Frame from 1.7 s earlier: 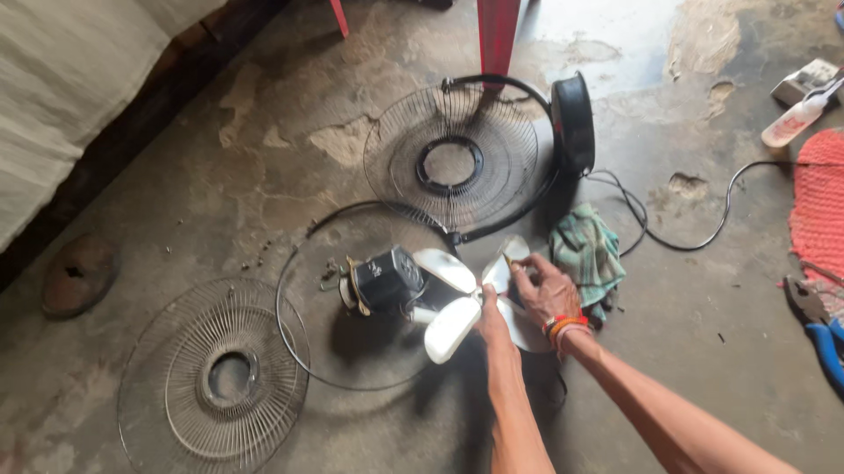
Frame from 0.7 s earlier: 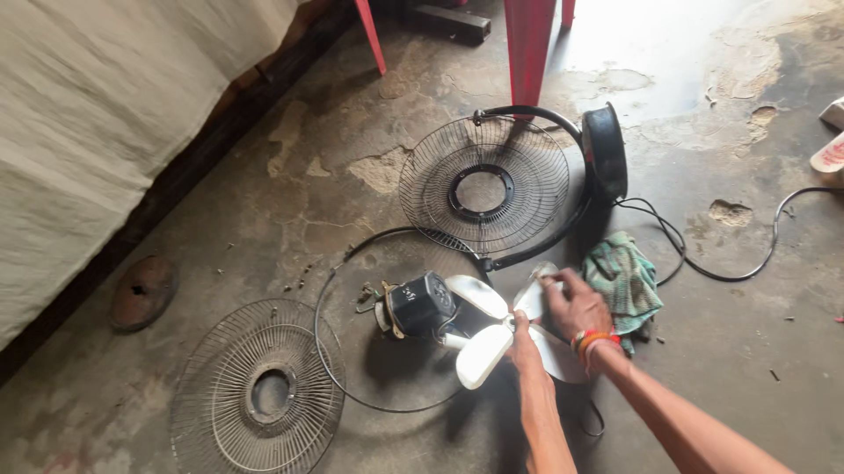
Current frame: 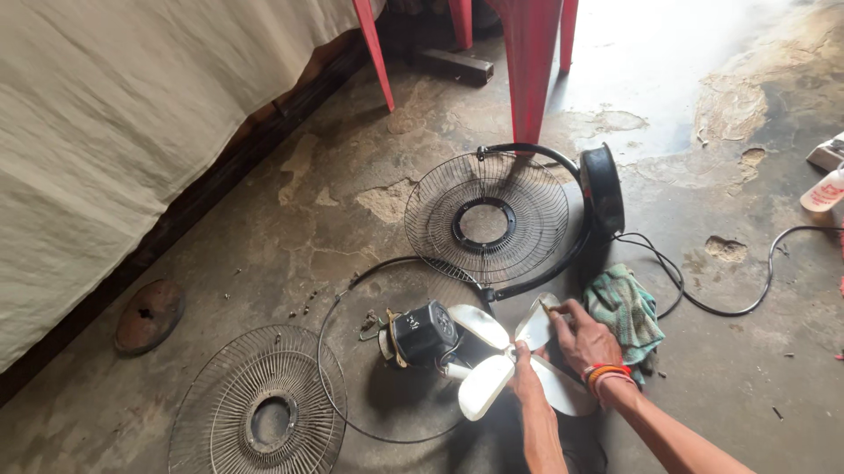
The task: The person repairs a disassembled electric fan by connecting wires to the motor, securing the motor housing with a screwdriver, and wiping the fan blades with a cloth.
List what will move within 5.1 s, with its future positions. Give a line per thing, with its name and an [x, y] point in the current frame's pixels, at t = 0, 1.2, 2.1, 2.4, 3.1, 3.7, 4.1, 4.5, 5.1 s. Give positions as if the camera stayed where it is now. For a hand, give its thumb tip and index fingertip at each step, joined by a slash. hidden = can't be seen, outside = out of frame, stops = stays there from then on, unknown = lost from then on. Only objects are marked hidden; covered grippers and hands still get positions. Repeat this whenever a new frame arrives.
thin yellow utility knife: [547, 308] [539, 335] [550, 329] [559, 313] [559, 300] [561, 311] [554, 308] [567, 314] [567, 314]
right hand: [552, 325]/[558, 320] [542, 333]/[551, 321] [557, 323]/[560, 312] [562, 309]/[568, 305] [561, 307]/[568, 303] [568, 310]/[568, 312] [565, 310]/[565, 311] [567, 323]/[571, 319] [571, 319]/[573, 318]

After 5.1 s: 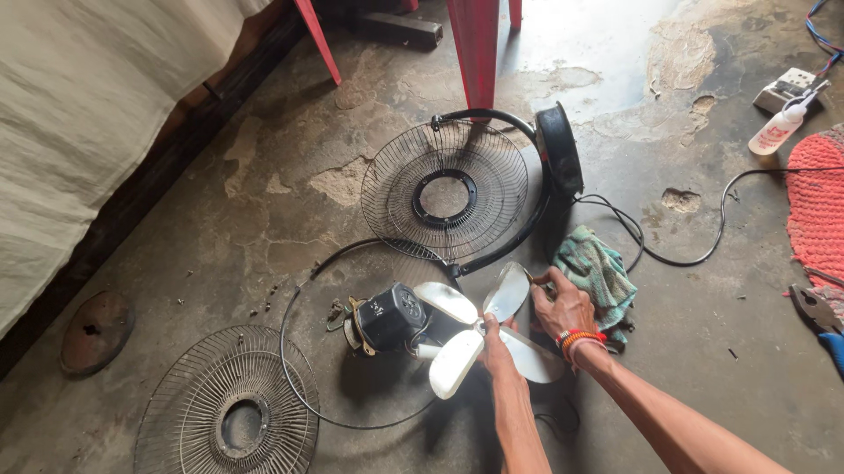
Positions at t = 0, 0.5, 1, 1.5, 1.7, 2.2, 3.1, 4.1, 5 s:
thin yellow utility knife: [531, 282] [531, 283] [527, 270] [529, 276] [533, 285] [534, 292] [523, 314] [500, 307] [513, 270]
right hand: [535, 287]/[538, 285] [534, 286]/[536, 283] [533, 281]/[536, 281] [532, 282]/[535, 280] [535, 288]/[538, 285] [539, 302]/[543, 299] [531, 318]/[535, 311] [508, 305]/[514, 298] [515, 277]/[525, 275]

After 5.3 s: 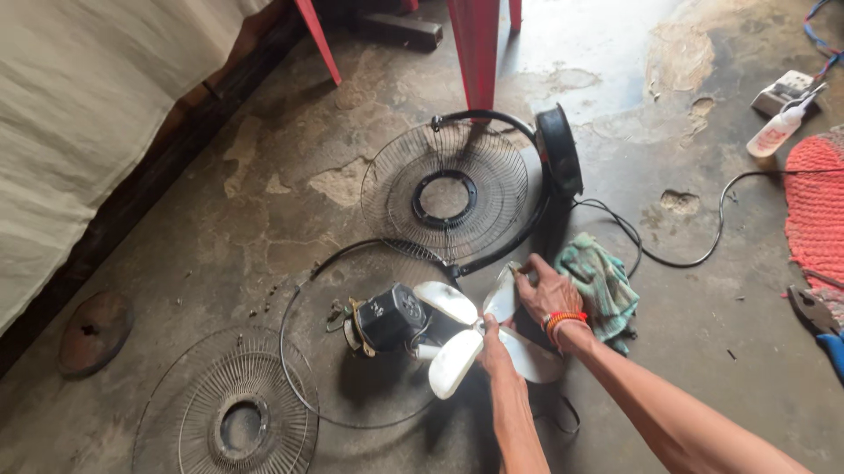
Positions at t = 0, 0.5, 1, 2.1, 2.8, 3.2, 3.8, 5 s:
thin yellow utility knife: [516, 273] [517, 283] [502, 289] [502, 305] [507, 297] [495, 316] [495, 314] [507, 293]
right hand: [516, 280]/[526, 277] [513, 290]/[519, 282] [503, 304]/[512, 294] [506, 317]/[513, 308] [509, 308]/[517, 302] [508, 315]/[512, 312] [501, 317]/[508, 318] [512, 295]/[518, 298]

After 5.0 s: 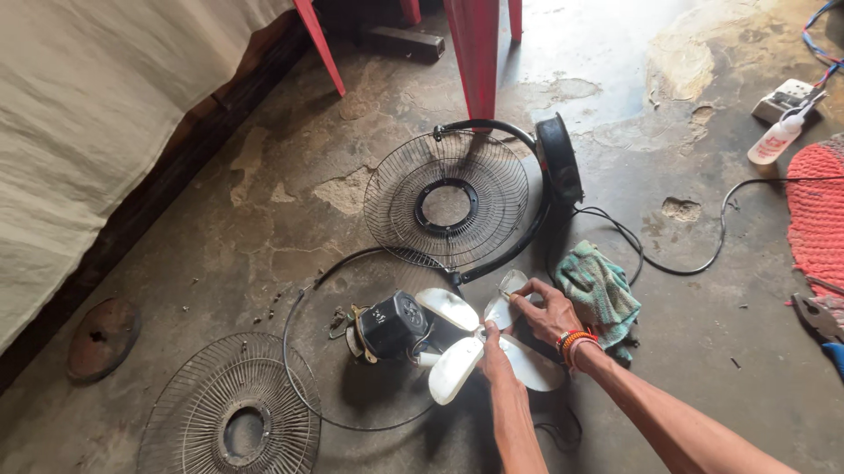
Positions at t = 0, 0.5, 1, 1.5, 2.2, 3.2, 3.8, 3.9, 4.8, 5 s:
thin yellow utility knife: [508, 296] [508, 298] [512, 288] [513, 287] [521, 290] [525, 278] [522, 280] [520, 280] [522, 286] [528, 291]
right hand: [513, 298]/[519, 302] [512, 301]/[517, 304] [516, 291]/[523, 295] [519, 293]/[526, 298] [522, 279]/[532, 287] [524, 278]/[532, 286] [522, 282]/[531, 291] [522, 277]/[532, 289] [526, 285]/[533, 292] [529, 290]/[539, 293]

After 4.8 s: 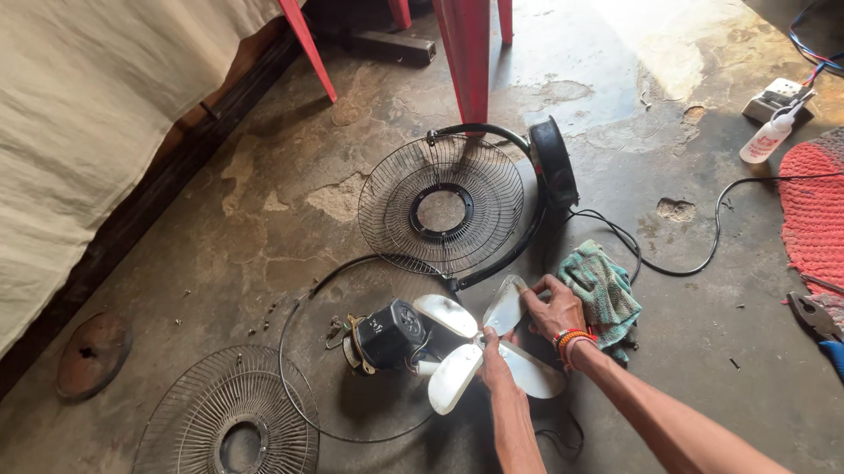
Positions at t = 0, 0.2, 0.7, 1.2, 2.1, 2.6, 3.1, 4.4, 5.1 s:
thin yellow utility knife: [521, 290] [527, 294] [525, 273] [532, 288] [523, 285] [523, 286] [516, 282] [532, 347] [532, 347]
green checked cloth: [599, 292] [599, 292] [599, 292] [599, 292] [599, 292] [599, 292] [599, 292] [602, 294] [588, 270]
left hand: [489, 327]/[485, 325] [490, 327]/[484, 324] [491, 327]/[489, 325] [489, 326]/[485, 323] [492, 326]/[485, 325] [492, 326]/[486, 324] [492, 327]/[488, 327] [488, 315]/[487, 307] [483, 321]/[478, 312]
right hand: [525, 288]/[532, 295] [529, 293]/[539, 296] [532, 285]/[540, 290] [531, 286]/[541, 293] [528, 284]/[536, 289] [529, 285]/[537, 290] [522, 288]/[533, 296] [610, 304]/[599, 265] [587, 283]/[578, 255]

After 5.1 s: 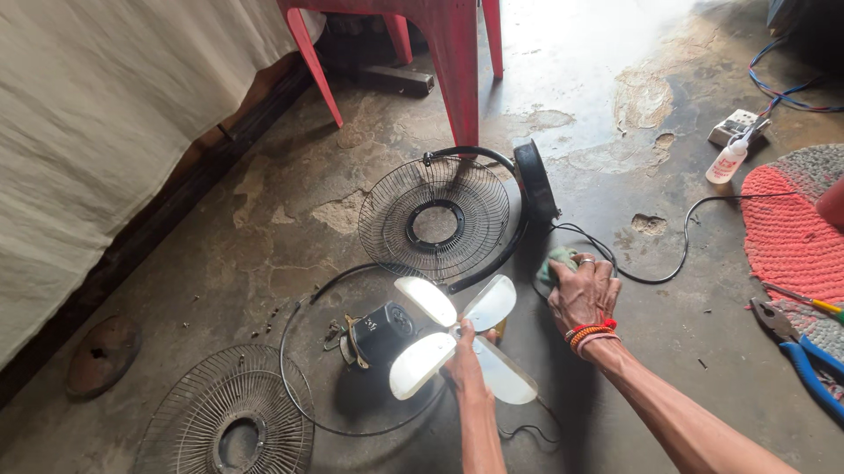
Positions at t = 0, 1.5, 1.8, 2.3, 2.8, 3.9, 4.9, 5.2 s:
white four-blade fan propeller: [458, 330] [490, 347] stops
thin yellow utility knife: [493, 336] [510, 335] [505, 341] [506, 350] [499, 355] [498, 355] [498, 339] [499, 345]
green checked cloth: [558, 273] [598, 315] stops
left hand: [467, 323]/[463, 316] [495, 340]/[473, 362] [493, 336]/[475, 356] [494, 337]/[476, 349] stops
right hand: [560, 287]/[551, 262] [505, 349]/[509, 332] [505, 359]/[503, 334] [504, 364]/[502, 339] [500, 363]/[499, 339] [497, 356]/[498, 335] [495, 350]/[497, 332] [499, 349]/[499, 328]

